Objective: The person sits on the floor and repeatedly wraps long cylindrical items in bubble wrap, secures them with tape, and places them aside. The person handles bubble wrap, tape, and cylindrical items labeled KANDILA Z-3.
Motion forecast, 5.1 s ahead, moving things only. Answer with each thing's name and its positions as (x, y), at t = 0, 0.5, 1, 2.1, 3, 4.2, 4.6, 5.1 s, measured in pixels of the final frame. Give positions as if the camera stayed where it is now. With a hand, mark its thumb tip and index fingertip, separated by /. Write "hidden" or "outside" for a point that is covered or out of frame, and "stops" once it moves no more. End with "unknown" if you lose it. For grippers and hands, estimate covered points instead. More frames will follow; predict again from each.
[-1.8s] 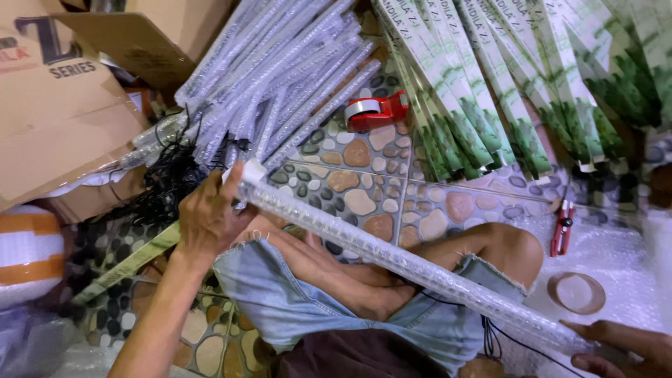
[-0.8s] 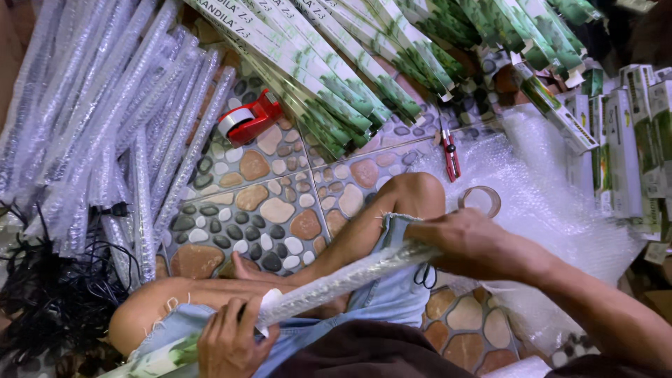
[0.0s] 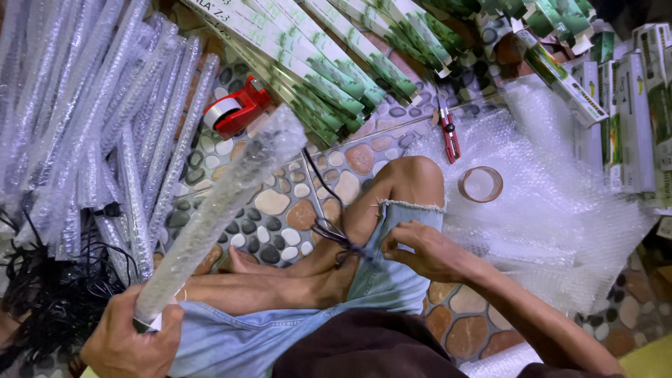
bubble-wrapped tube lamp with cord: (215, 220) (260, 233) (206, 227) (113, 225) (254, 300) (317, 300) (323, 288) (320, 328)
long green-white KANDILA box: (142, 325) (169, 343) (140, 349) hidden outside outside outside (176, 372)
left hand: (160, 302)/(150, 295) (194, 322)/(166, 309) (160, 321)/(152, 305) unknown
right hand: (386, 260)/(388, 260) (307, 187)/(316, 139) (377, 159)/(384, 158) (327, 213)/(341, 206) (309, 275)/(320, 245) (326, 287)/(334, 291) (330, 287)/(321, 285) (342, 316)/(336, 306)

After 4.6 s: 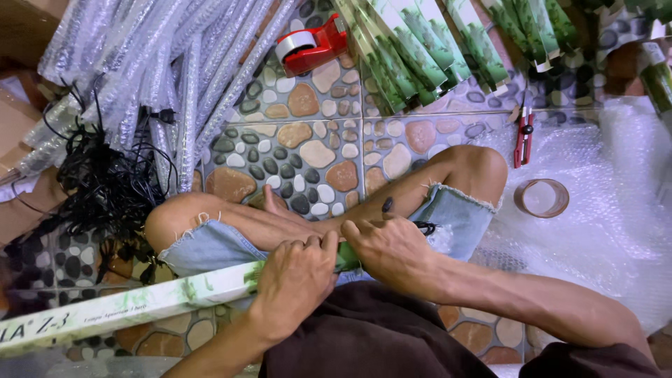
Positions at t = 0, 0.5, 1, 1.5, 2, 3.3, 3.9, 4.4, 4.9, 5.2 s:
bubble-wrapped tube lamp with cord: (362, 250) (349, 286) (351, 283) (354, 276) hidden (368, 268) (322, 288) (346, 270) (368, 254) (336, 286)
long green-white KANDILA box: (136, 305) (205, 280) (163, 262) (154, 239) (138, 287) (156, 280) (168, 278) (180, 275) (173, 270) (171, 275)
left hand: (327, 271)/(327, 255) (302, 301)/(304, 277) (303, 292)/(308, 275) (302, 281)/(316, 272) (335, 257)/(325, 274) (324, 273)/(311, 268) (317, 300)/(317, 280) (313, 303)/(316, 283) (301, 287)/(290, 280) (314, 282)/(289, 278)
right hand: (369, 251)/(362, 246) (374, 282)/(369, 271) (368, 276)/(362, 272) (366, 281)/(356, 271) (365, 276)/(358, 270) (382, 291)/(376, 254) (323, 284)/(330, 284) (325, 299)/(298, 268) (398, 272)/(399, 244) (351, 312)/(353, 302)

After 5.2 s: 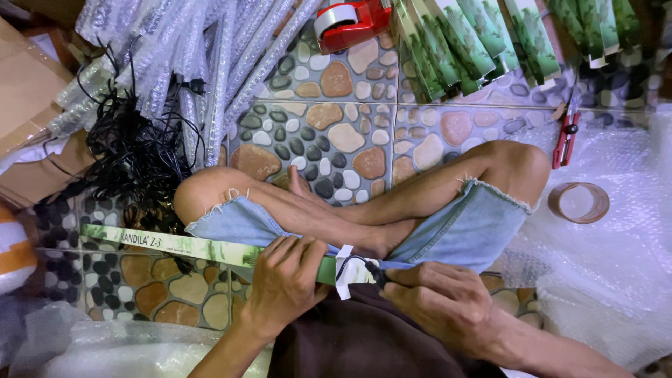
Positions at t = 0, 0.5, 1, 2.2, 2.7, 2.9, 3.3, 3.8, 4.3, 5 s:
long green-white KANDILA box: (205, 249) (215, 249) (208, 250) (220, 245) (242, 245) (260, 244) (264, 236) (311, 232) outside outside
long green-white KANDILA box: (530, 37) (530, 37) (530, 37) (530, 37) (530, 37) (530, 37) (530, 37) (530, 37) (530, 37) outside
left hand: (346, 269)/(320, 262) (337, 297)/(339, 280) (340, 306)/(338, 289) (350, 253)/(350, 231) (347, 240)/(354, 237) (354, 241)/(361, 236) (361, 236)/(359, 217) (306, 234)/(313, 222) (462, 22)/(404, 18) (458, 36)/(415, 10)
right hand: (392, 303)/(393, 293) (372, 308)/(361, 305) (348, 308)/(366, 318) (359, 255)/(364, 252) (364, 249)/(372, 247) (372, 246)/(375, 240) (370, 251)/(364, 225) (366, 243)/(360, 211) (509, 42)/(535, 15) (524, 51)/(555, 22)

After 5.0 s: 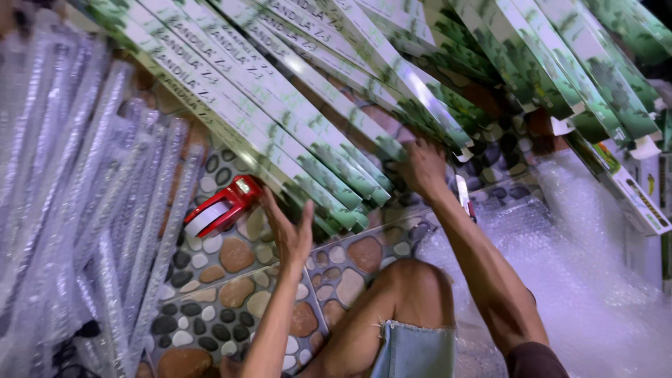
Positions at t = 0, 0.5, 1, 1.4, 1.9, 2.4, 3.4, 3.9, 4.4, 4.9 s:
long green-white KANDILA box: (320, 84) (314, 229) outside outside outside outside outside outside outside outside
bubble-wrapped tube lamp with cord: outside outside outside outside outside (351, 276) (295, 352) outside outside outside
left hand: (313, 211)/(267, 195) (163, 348)/(142, 336) outside outside outside outside outside outside outside outside
right hand: (390, 174)/(404, 141) (471, 321)/(477, 290) outside/(215, 372) outside outside outside outside outside outside outside

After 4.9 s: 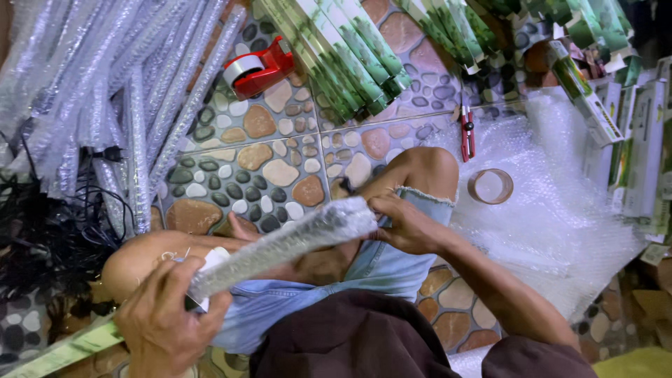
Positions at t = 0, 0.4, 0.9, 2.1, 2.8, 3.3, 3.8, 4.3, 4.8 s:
long green-white KANDILA box: (74, 349) (42, 347) (80, 324) outside (63, 366) (71, 354) (70, 334) (81, 326) (106, 319)
bubble-wrapped tube lamp with cord: (278, 247) (211, 200) (276, 234) (288, 270) (304, 270) (295, 278) (302, 293) (297, 289) (314, 274)
left hand: (218, 284)/(201, 267) (174, 256)/(147, 241) (228, 275)/(220, 251) (268, 293)/(271, 277) (265, 269)/(265, 277) (271, 291)/(271, 280) (295, 270)/(278, 287) (291, 277)/(284, 287) (286, 267)/(288, 280)
right hand: (374, 236)/(369, 225) (395, 208)/(384, 221) (518, 180)/(493, 167) (293, 261)/(299, 263) (325, 252)/(322, 249) (307, 280)/(293, 273) (317, 288)/(305, 283) (307, 302)/(309, 303) (339, 272)/(332, 273)

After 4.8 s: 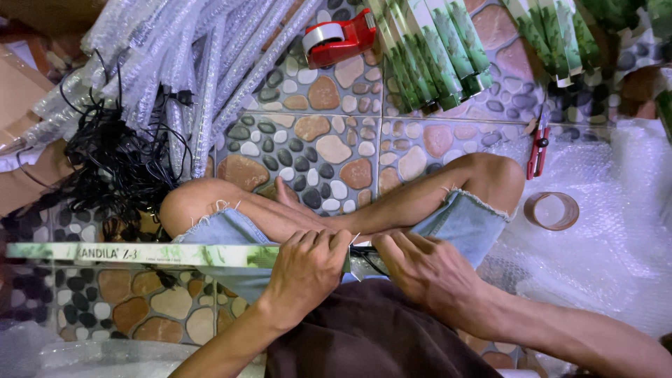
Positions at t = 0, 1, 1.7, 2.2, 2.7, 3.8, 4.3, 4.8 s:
long green-white KANDILA box: (173, 254) (177, 247) (179, 249) (179, 254) (198, 248) (186, 249) (188, 250) (205, 247)
bubble-wrapped tube lamp with cord: (365, 260) (377, 269) (369, 271) (355, 255) (400, 229) hidden hidden hidden
left hand: (338, 247)/(338, 260) (340, 247)/(342, 259) (348, 280)/(353, 266) (341, 257)/(334, 257) (338, 239)/(327, 242) (335, 251)/(336, 266) (345, 256)/(335, 273) (356, 244)/(358, 238)
right hand: (391, 264)/(384, 263) (399, 281)/(383, 253) (361, 273)/(368, 267) (346, 275)/(342, 232) (423, 262)/(428, 247) (361, 273)/(369, 254) (348, 277)/(335, 252) (371, 253)/(371, 240)

